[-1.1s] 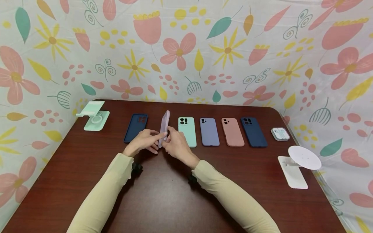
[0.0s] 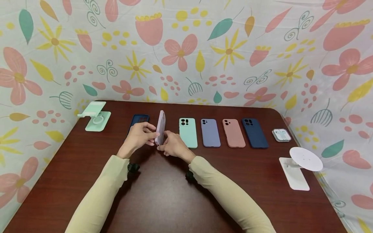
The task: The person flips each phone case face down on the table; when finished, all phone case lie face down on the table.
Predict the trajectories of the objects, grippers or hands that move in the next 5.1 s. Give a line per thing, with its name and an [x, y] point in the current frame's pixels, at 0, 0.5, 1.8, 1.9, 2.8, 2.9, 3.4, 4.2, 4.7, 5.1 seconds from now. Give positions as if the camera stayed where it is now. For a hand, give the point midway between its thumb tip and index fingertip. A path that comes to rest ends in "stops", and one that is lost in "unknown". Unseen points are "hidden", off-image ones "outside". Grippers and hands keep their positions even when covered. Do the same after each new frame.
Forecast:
left hand: [164, 132] [160, 133] [161, 139] [161, 140] [161, 138] [160, 137] [147, 134] [131, 130] [134, 130] [136, 131]
right hand: [166, 140] [166, 141] [173, 142] [173, 142] [175, 140] [175, 139] [163, 140] [148, 139] [145, 139] [147, 137]

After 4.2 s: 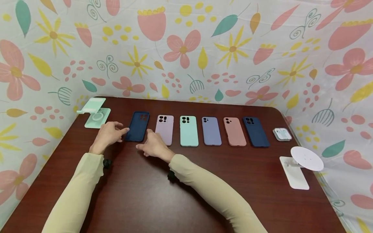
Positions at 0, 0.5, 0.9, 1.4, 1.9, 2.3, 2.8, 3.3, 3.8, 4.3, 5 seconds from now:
left hand: [132, 127] [134, 128] [137, 129] [138, 127] [140, 129] [143, 131] [143, 132] [139, 127] [135, 126] [131, 127] [132, 131]

